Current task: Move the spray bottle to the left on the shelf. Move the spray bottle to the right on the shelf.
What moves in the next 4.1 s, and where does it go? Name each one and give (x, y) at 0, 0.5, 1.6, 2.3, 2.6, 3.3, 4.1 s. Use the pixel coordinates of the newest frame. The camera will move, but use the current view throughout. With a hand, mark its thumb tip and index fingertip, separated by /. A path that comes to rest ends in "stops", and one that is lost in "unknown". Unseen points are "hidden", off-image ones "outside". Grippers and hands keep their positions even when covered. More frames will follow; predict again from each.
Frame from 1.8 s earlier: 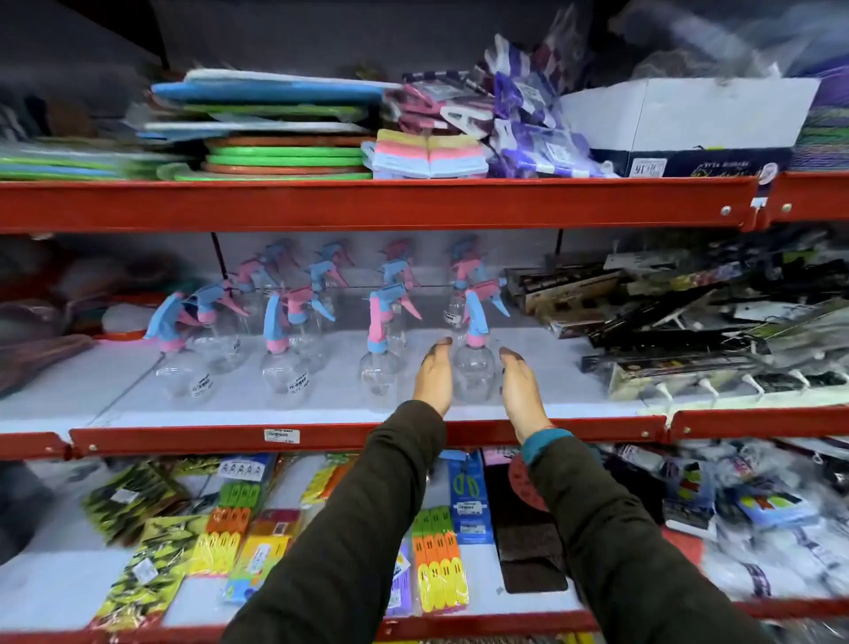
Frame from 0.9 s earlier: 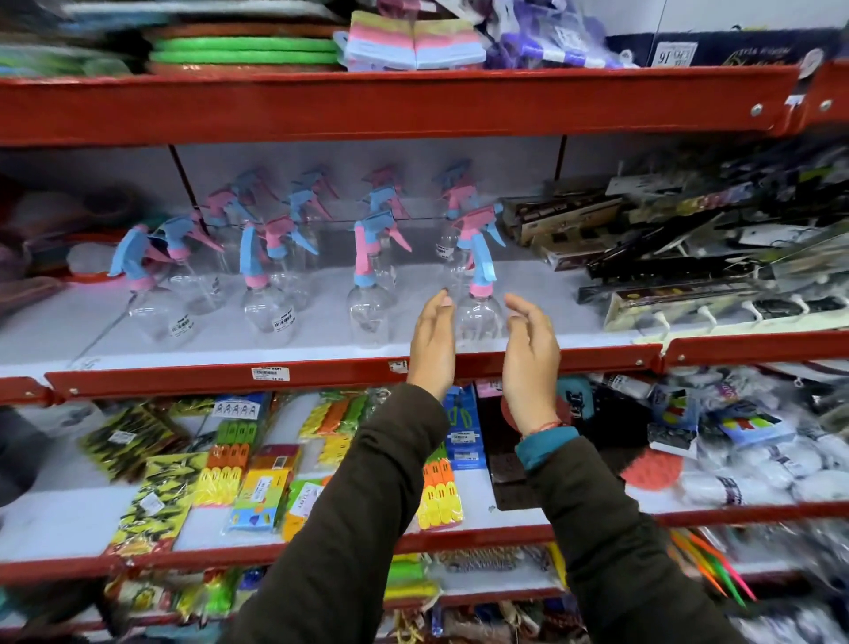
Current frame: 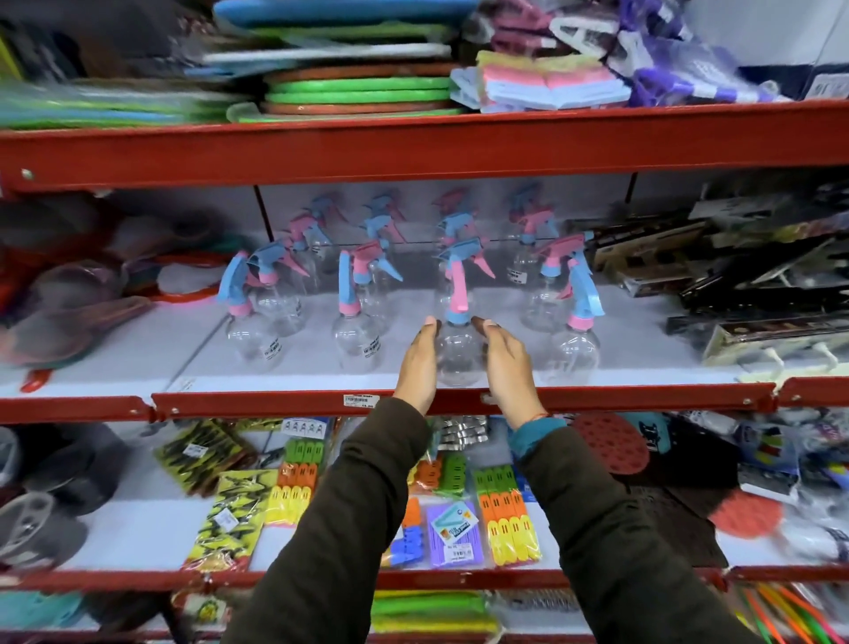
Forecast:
clear spray bottle with blue head and pink collar: (353, 316) (353, 316) (351, 335) (314, 325) (338, 317) (338, 329) (321, 332)
left hand: (433, 322)/(460, 328) (420, 332)/(425, 319) (326, 331)/(361, 334) (247, 332)/(273, 321) (307, 321)/(338, 321) (308, 331)/(337, 332) (191, 316)/(234, 319)
right hand: (488, 326)/(470, 316) (514, 343)/(499, 323) (369, 338)/(355, 338) (336, 345)/(351, 323) (357, 348)/(369, 329) (346, 371)/(363, 350) (251, 321)/(251, 314)

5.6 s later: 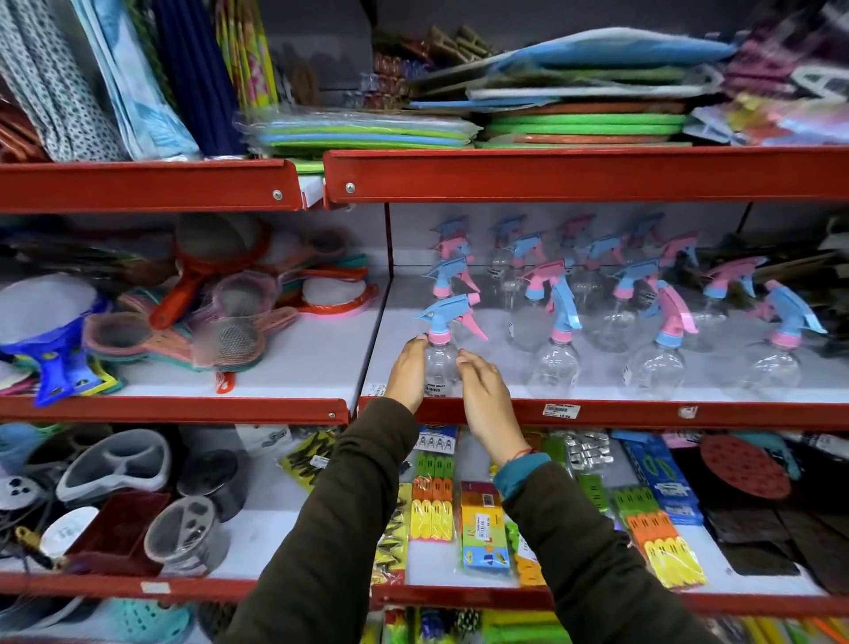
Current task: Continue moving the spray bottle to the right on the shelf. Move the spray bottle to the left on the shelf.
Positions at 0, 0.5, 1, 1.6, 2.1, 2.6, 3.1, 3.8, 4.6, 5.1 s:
left hand: (426, 341)/(439, 338) (510, 374)/(509, 347) (551, 349)/(545, 343) (535, 351)/(540, 345) (544, 351)/(536, 343) (580, 370)/(571, 353) (681, 363)/(648, 350) (665, 356)/(646, 344) (730, 381)/(719, 363) (800, 361)/(754, 351)
right hand: (462, 359)/(456, 348) (573, 374)/(561, 356) (588, 359)/(577, 345) (588, 364)/(577, 350) (585, 365)/(573, 349) (656, 378)/(635, 362) (705, 351)/(673, 347) (713, 363)/(694, 348) (803, 396)/(794, 371) (821, 360)/(785, 354)

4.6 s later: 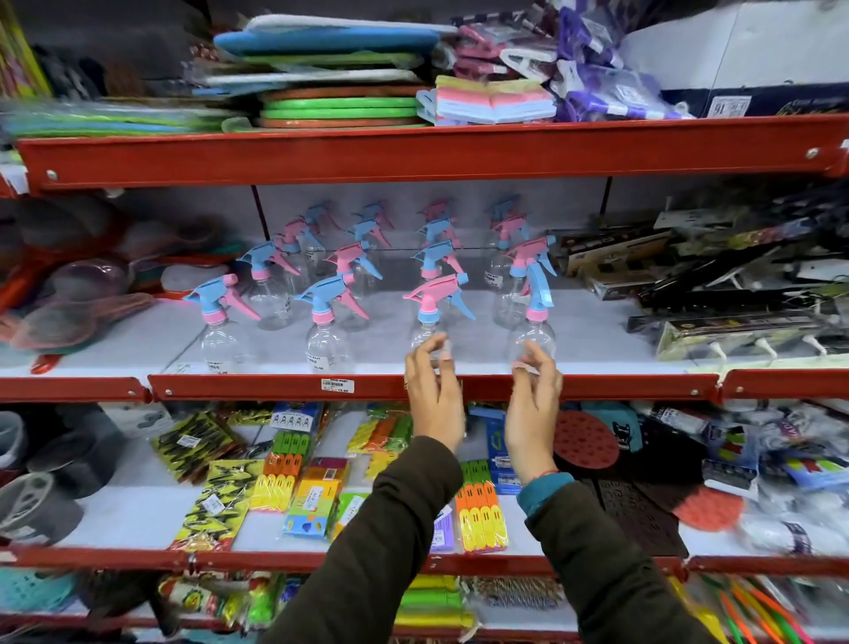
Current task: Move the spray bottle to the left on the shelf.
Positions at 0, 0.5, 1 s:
left hand: (443, 353)/(447, 337) (527, 334)/(513, 326) (514, 333)/(515, 328)
right hand: (517, 366)/(521, 344) (555, 333)/(541, 329) (561, 334)/(562, 324)

